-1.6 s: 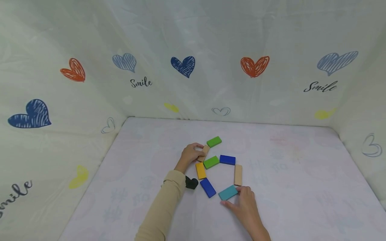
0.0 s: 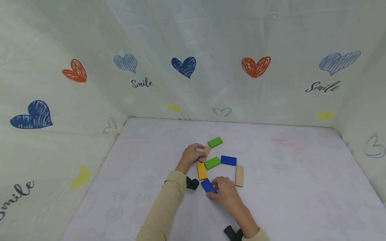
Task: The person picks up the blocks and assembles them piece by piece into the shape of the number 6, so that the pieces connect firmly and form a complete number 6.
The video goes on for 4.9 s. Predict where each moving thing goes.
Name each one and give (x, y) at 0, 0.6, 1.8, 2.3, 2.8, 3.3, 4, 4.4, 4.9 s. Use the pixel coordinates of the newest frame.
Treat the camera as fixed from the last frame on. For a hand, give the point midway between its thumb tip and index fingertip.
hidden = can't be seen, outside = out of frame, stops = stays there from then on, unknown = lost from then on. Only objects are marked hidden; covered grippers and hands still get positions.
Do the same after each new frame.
right hand: (208, 192) (210, 191) (221, 188) (226, 199) (226, 198) (228, 196) (228, 195) (228, 195) (233, 187)

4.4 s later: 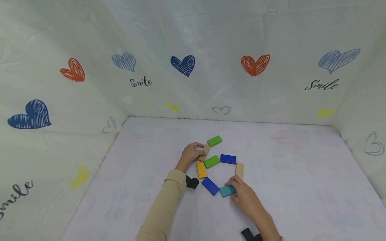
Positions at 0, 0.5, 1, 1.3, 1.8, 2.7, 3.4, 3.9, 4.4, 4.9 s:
right hand: (227, 193) (233, 185) (242, 173) stops

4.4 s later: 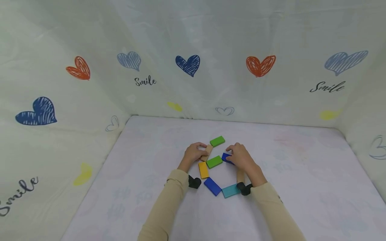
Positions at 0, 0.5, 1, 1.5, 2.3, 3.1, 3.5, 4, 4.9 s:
right hand: (226, 156) (223, 157) (217, 160) (217, 160) (217, 159) (217, 156) (217, 156) (220, 154) (230, 158)

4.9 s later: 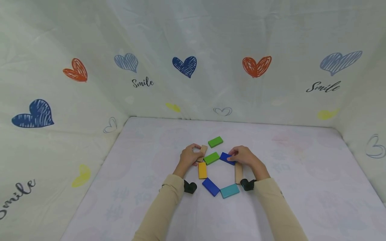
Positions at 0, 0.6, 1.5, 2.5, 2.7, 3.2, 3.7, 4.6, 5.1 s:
right hand: (228, 159) (228, 158) (228, 159) (214, 154) (214, 155) (215, 155) (219, 149) (217, 140) (215, 140)

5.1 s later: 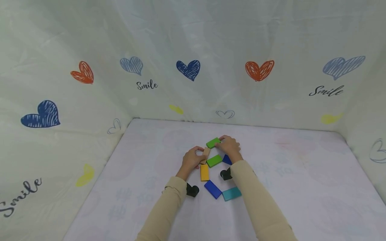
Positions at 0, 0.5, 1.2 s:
right hand: (217, 143) (217, 143) (225, 143)

